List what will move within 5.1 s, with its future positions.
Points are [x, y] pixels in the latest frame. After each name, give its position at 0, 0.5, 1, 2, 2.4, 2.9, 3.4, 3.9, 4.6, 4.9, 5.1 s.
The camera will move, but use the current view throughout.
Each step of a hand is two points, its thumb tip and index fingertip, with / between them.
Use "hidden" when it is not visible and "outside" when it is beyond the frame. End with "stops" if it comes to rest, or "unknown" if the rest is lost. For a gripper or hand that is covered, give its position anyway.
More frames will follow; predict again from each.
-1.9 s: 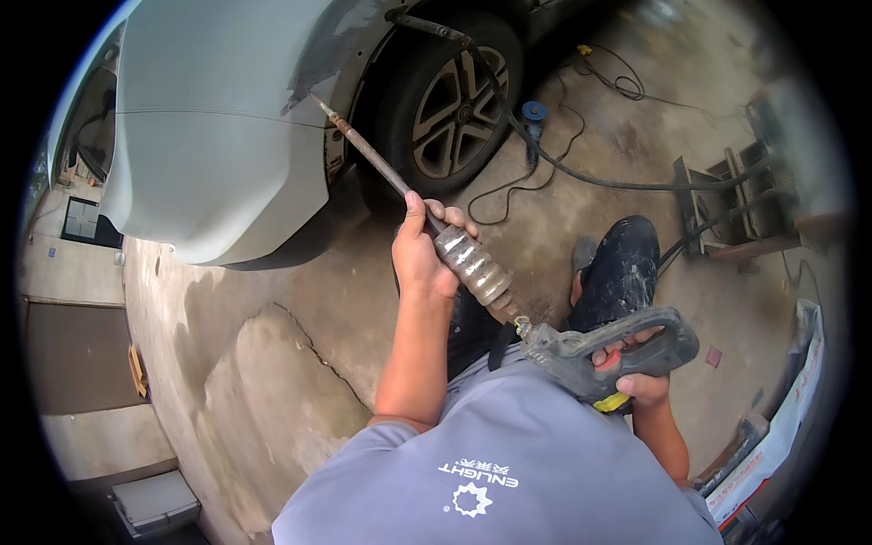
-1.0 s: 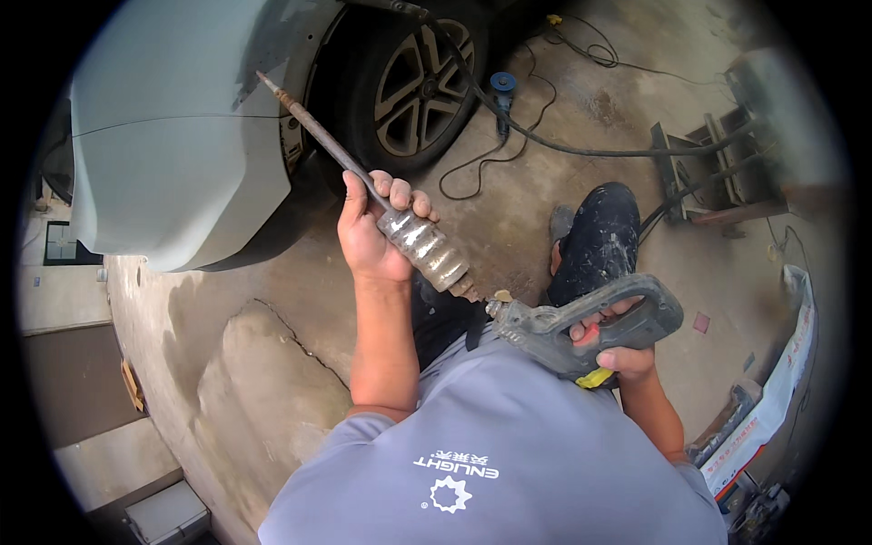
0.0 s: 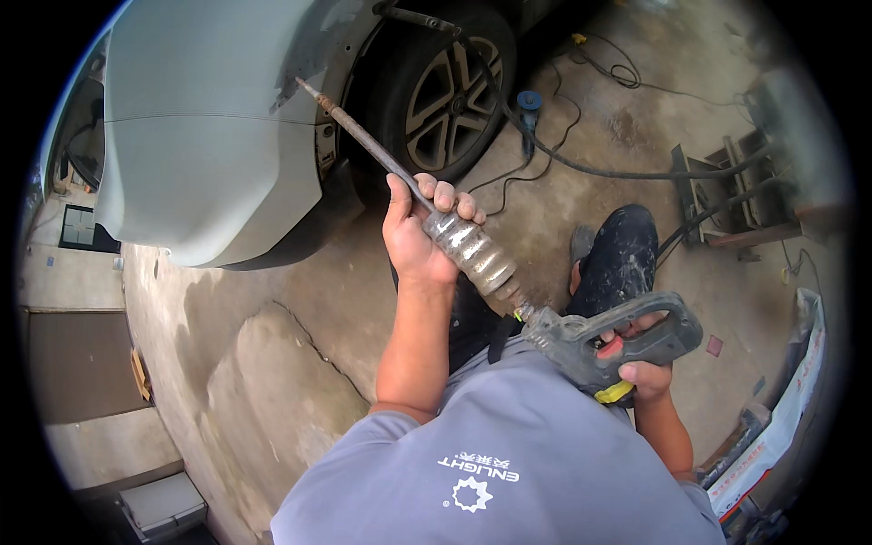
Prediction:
slide hammer dent puller with gray pistol grip: [470, 253] [459, 236] [449, 276] [464, 257] [472, 249] [474, 247] [475, 247] [478, 245] [457, 260] stops
left hand: [389, 177]/[426, 196] [369, 165]/[416, 175] [381, 190]/[405, 217] [390, 175]/[423, 195] [398, 169]/[431, 189] [393, 171]/[432, 186] [398, 174]/[438, 188] [418, 170]/[449, 193] [379, 182]/[412, 207] stops

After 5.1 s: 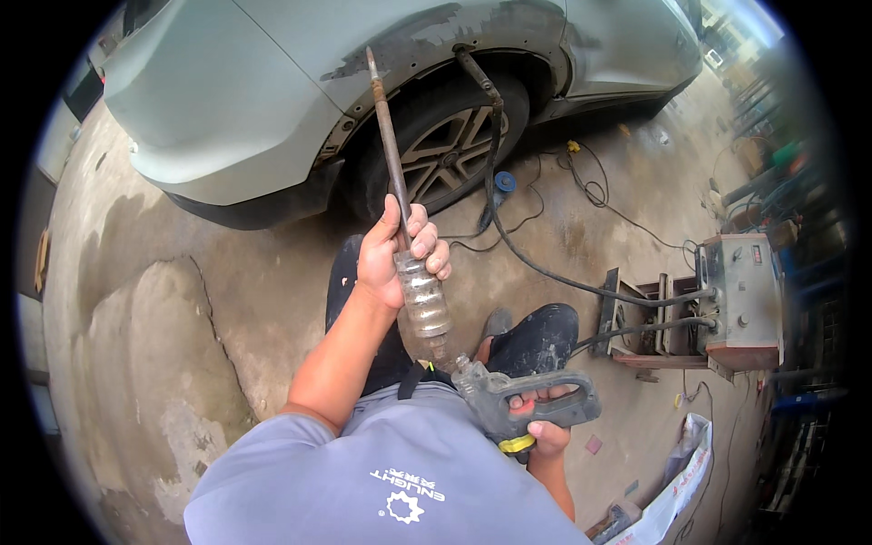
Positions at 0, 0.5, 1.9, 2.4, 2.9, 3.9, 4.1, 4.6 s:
slide hammer dent puller with gray pistol grip: [422, 294] [430, 294] [438, 286] [431, 258] [424, 293] [418, 286] [416, 285] [425, 286]
left hand: [388, 197]/[409, 233] [394, 194]/[415, 227] [400, 189]/[423, 219] [385, 161]/[424, 190] [389, 193]/[408, 226] [393, 193]/[411, 227] stops
right hand: [535, 430]/[548, 388] [530, 434]/[550, 386] [530, 428]/[554, 405] [531, 433]/[547, 394] [544, 438]/[555, 396] [550, 436]/[564, 377] [548, 436]/[563, 377] [544, 430]/[558, 384]

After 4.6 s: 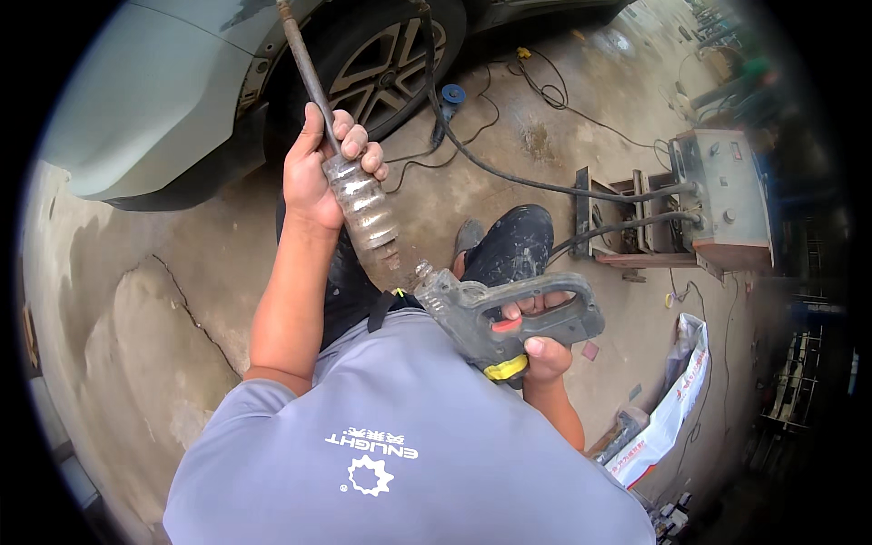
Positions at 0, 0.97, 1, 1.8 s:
slide hammer dent puller with gray pistol grip: [361, 204] [379, 196] stops
left hand: [312, 111]/[338, 139] [323, 102]/[354, 130] [323, 103]/[354, 130] [317, 97]/[354, 121]
right hand: [532, 349]/[539, 293] [531, 353]/[541, 292] [531, 354]/[541, 294] [533, 346]/[538, 268]

